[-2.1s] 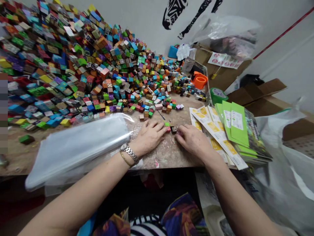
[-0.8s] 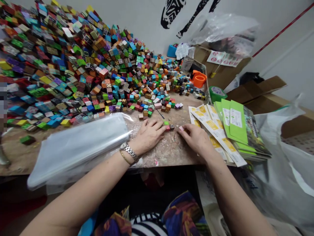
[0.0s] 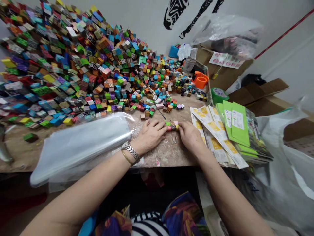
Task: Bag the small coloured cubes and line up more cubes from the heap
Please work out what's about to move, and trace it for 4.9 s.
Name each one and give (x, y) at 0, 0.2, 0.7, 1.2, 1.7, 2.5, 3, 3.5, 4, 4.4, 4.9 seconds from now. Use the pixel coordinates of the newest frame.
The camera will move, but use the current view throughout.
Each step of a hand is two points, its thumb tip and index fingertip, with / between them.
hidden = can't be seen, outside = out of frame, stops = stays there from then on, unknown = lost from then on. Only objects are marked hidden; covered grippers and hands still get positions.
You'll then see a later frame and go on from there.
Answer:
purple and white cube pair: (181, 106) (181, 106) (181, 106) (181, 106) (181, 106) (182, 115) (182, 117) (182, 116) (180, 117) (181, 122) (182, 124)
left hand: (165, 135)/(168, 128) (165, 135)/(168, 129) (161, 130)/(161, 126) (160, 130)/(162, 125) (157, 123)/(159, 118) (157, 124)/(159, 120) (157, 124)/(159, 122) (158, 125)/(159, 124) (159, 127)/(160, 124) (160, 129)/(161, 125) (159, 129)/(161, 125)
right hand: (180, 126)/(176, 125) (180, 126)/(177, 120) (175, 128)/(171, 121) (175, 129)/(171, 121) (181, 110)/(181, 101) (180, 119)/(183, 114) (182, 120)/(183, 115) (181, 115)/(183, 117) (181, 118)/(182, 118) (182, 122)/(184, 123) (186, 125)/(183, 117)

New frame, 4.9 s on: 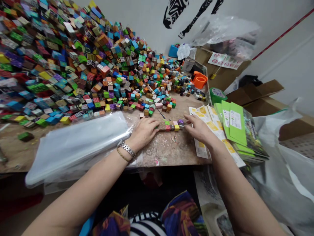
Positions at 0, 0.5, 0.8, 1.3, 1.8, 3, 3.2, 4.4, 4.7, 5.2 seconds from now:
orange-brown cube: hidden hidden hidden (169, 107) (164, 107) (190, 122) hidden hidden hidden hidden
left hand: (158, 129)/(160, 124) (158, 128)/(160, 125) (158, 128)/(161, 125) (158, 128)/(160, 126) (158, 129)/(160, 126) (158, 128)/(160, 125) (158, 129)/(160, 125) (158, 129)/(160, 125) (157, 124)/(161, 120) (148, 119)/(151, 118)
right hand: (185, 125)/(182, 117) (180, 128)/(174, 122) (180, 129)/(174, 121) (180, 115)/(176, 110) (163, 111)/(165, 109) (187, 126)/(182, 115) (188, 125)/(180, 119) (187, 129)/(182, 123) (191, 129)/(187, 122) (190, 133)/(187, 128)

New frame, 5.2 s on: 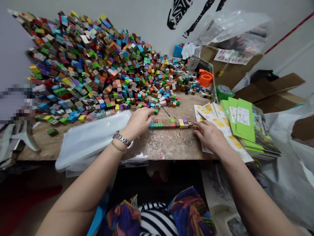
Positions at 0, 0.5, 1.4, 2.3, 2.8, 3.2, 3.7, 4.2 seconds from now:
left hand: (153, 116)/(156, 115) (148, 126)/(150, 124) (147, 130)/(149, 127) stops
right hand: (195, 129)/(192, 125) (194, 128)/(189, 124) (185, 130)/(179, 125) (175, 130)/(170, 126) (171, 130)/(165, 125) (168, 131)/(162, 126) (163, 131)/(157, 126) (160, 131)/(153, 125)

